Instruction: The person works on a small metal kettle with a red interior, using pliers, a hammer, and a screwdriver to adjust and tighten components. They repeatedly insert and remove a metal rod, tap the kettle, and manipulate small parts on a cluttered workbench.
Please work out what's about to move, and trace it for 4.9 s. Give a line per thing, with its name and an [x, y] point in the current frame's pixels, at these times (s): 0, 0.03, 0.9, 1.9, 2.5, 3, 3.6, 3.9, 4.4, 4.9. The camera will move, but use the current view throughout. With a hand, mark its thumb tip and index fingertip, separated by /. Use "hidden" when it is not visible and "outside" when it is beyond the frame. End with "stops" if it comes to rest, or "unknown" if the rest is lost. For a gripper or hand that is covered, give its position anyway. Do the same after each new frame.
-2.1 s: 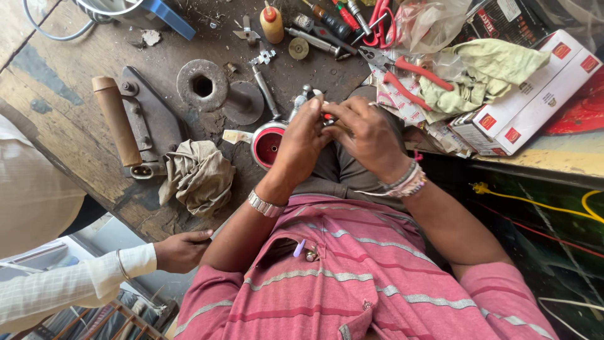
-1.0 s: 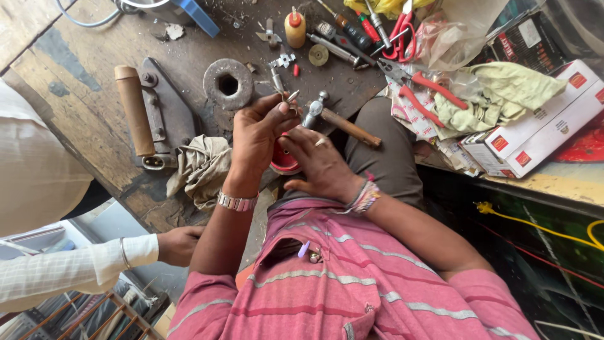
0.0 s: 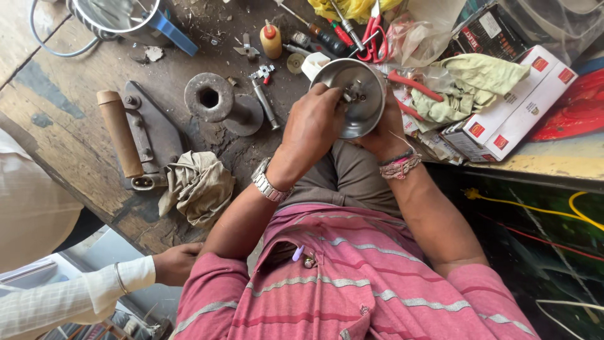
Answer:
small steel jar with red base and white handle: [347, 98] [348, 98] [332, 109] [339, 121] [347, 115] [352, 111] [295, 141] [292, 130] [306, 90] [311, 89]
metal T-handle socket wrench: [347, 25] [347, 25] [347, 25] [347, 25] [347, 25] [347, 25] [343, 15] [364, 14] [376, 132] [366, 135]
metal mixer blade with shaft: [351, 93] [352, 93] hidden hidden [310, 125] [255, 156] hidden hidden hidden hidden
left hand: [344, 106]/[343, 96] [343, 104]/[342, 94] [331, 119]/[330, 103] [331, 133]/[330, 119] [306, 132]/[306, 123] [293, 129]/[300, 122] [258, 119]/[290, 108] [251, 115]/[281, 106] [254, 65]/[288, 55] [272, 54]/[301, 48]
right hand: [383, 77]/[353, 74] [383, 77]/[353, 73] [369, 96]/[360, 70] [371, 101]/[362, 84] [390, 94]/[380, 76] [376, 95]/[355, 86] [350, 34]/[348, 32] [384, 28]/[375, 20] [400, 156]/[409, 137] [386, 158]/[374, 142]

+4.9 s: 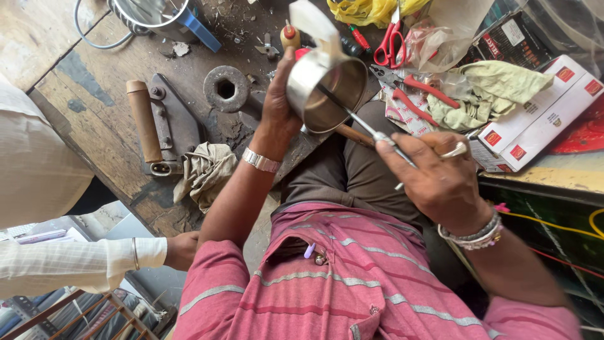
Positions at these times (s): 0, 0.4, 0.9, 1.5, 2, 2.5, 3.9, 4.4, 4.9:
small steel jar with red base and white handle: [325, 89] [338, 97] [355, 116] [349, 116] [358, 114] [351, 113] [361, 104] [349, 102] [323, 77]
metal T-handle socket wrench: [370, 130] [378, 138] [385, 160] [382, 161] [390, 147] [380, 143] [385, 142] [371, 137] [377, 111]
left hand: [288, 52]/[318, 49] [318, 75]/[314, 32] [320, 113]/[346, 66] [336, 90]/[335, 44] [340, 81]/[340, 38] [326, 87]/[315, 18] [343, 93]/[341, 19] [336, 73]/[329, 17] [281, 43]/[303, 12]
right hand: [394, 159]/[382, 142] [372, 136]/[366, 118] [383, 152]/[372, 135] [379, 151]/[364, 147] [396, 149]/[383, 144] [385, 156]/[381, 142] [385, 143]/[386, 149] [388, 143]/[385, 157] [417, 127]/[407, 98]

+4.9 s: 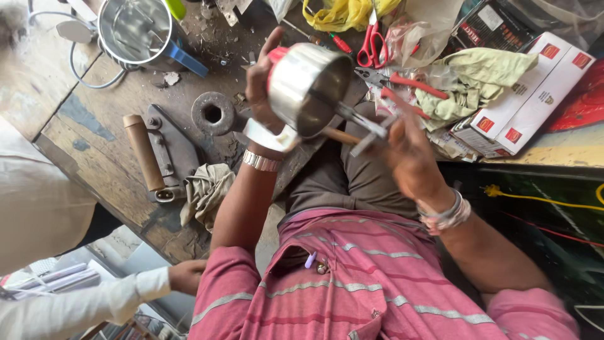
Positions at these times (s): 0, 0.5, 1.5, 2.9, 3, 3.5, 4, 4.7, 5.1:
small steel jar with red base and white handle: [308, 88] [307, 100] [306, 97] [311, 93] [312, 98] [313, 94] [312, 94] [318, 96] [316, 97]
metal T-handle socket wrench: [357, 118] [339, 132] [349, 124] [346, 104] [367, 99] [348, 109] [348, 105] [344, 112] [344, 117]
left hand: [261, 63]/[280, 29] [270, 82]/[275, 29] [270, 72]/[271, 45] [271, 64]/[289, 60] [287, 68]/[303, 66] [278, 63]/[296, 60] [277, 62]/[294, 59] [287, 63]/[302, 62] [286, 61]/[296, 58]
right hand: [402, 127]/[391, 98] [343, 143]/[337, 121] [376, 122]/[370, 89] [346, 135]/[349, 92] [348, 130]/[337, 119] [350, 129]/[347, 101] [356, 130]/[353, 99] [356, 124]/[361, 124] [359, 130]/[360, 110]

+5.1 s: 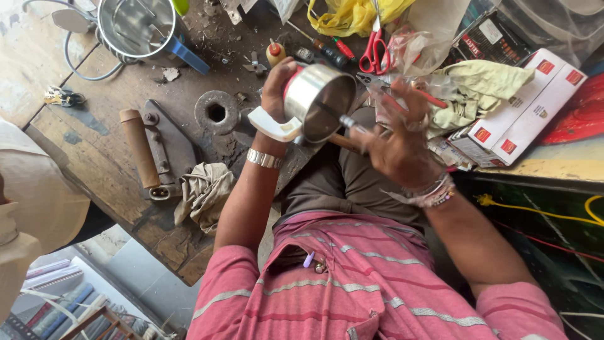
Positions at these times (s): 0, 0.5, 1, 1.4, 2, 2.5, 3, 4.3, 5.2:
small steel jar with red base and white handle: [318, 101] [321, 103] [324, 105] [327, 143] [363, 157] [370, 110] [359, 112] [331, 132] [324, 143]
metal T-handle socket wrench: [348, 123] [353, 128] [347, 126] [379, 50] [346, 40] stops
metal mixer blade with shaft: hidden hidden hidden [255, 164] [255, 164] [262, 161] [289, 153] hidden hidden
left hand: [290, 63]/[299, 61] [293, 65]/[301, 61] [295, 68]/[304, 55] [296, 106]/[316, 107] [334, 96]/[330, 93] [264, 167]/[253, 157] [290, 163]/[283, 152] [317, 145]/[321, 131] [324, 158]/[325, 136]
right hand: [361, 136]/[364, 117] [358, 143]/[356, 118] [367, 155]/[347, 147] [380, 102]/[382, 84] [362, 124]/[332, 126] [399, 99]/[372, 91] [395, 102]/[368, 94] [358, 128]/[349, 98] [341, 116]/[332, 131]

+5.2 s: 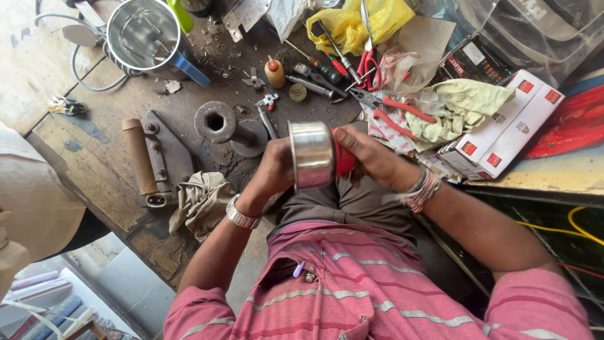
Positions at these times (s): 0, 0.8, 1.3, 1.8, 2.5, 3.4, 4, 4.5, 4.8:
small steel jar with red base and white handle: [318, 155] [301, 137] [304, 144] [300, 140] [323, 144] [315, 165] [389, 125] [303, 187] [288, 185]
left hand: [318, 169]/[319, 148] [300, 139]/[306, 126] [309, 157]/[309, 132] [303, 142]/[310, 115] [330, 156]/[326, 142] [325, 178]/[317, 160] [276, 163]/[271, 160] [278, 160]/[303, 155] [256, 161]/[276, 157]
right hand: [334, 130]/[326, 143] [333, 163]/[326, 126] [348, 138]/[351, 166] [305, 167]/[332, 88] [356, 123]/[340, 120] [343, 158]/[359, 120] [420, 116]/[394, 105] [341, 94]/[342, 85] [346, 62]/[344, 47]

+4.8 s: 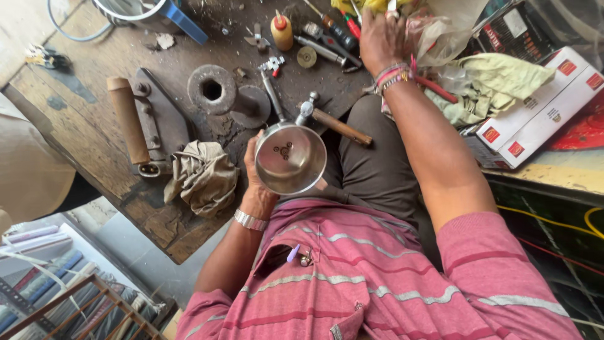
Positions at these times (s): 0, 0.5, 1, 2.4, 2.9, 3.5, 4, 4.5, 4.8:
small steel jar with red base and white handle: [290, 159] [295, 111] [307, 74] [308, 75] [296, 69] [306, 80] [297, 85] [296, 79] [297, 85]
metal T-handle socket wrench: [360, 16] [420, 75] [356, 128] [355, 117] [347, 100] [347, 117] [349, 121] [345, 111] [350, 130]
left hand: [256, 131]/[278, 127] [252, 88]/[282, 80] [258, 38]/[297, 28] [262, 48]/[288, 20] [248, 44]/[278, 23] [270, 52]/[286, 11] [266, 56]/[266, 10] [266, 55]/[270, 9] [268, 62]/[272, 10]
right hand: [364, 22]/[363, 4] [451, 96]/[425, 70] [379, 143]/[383, 126] [369, 121]/[360, 128] [369, 110]/[363, 133] [337, 130]/[353, 114] [350, 134]/[361, 97] [354, 130]/[362, 100] [350, 133]/[347, 107]

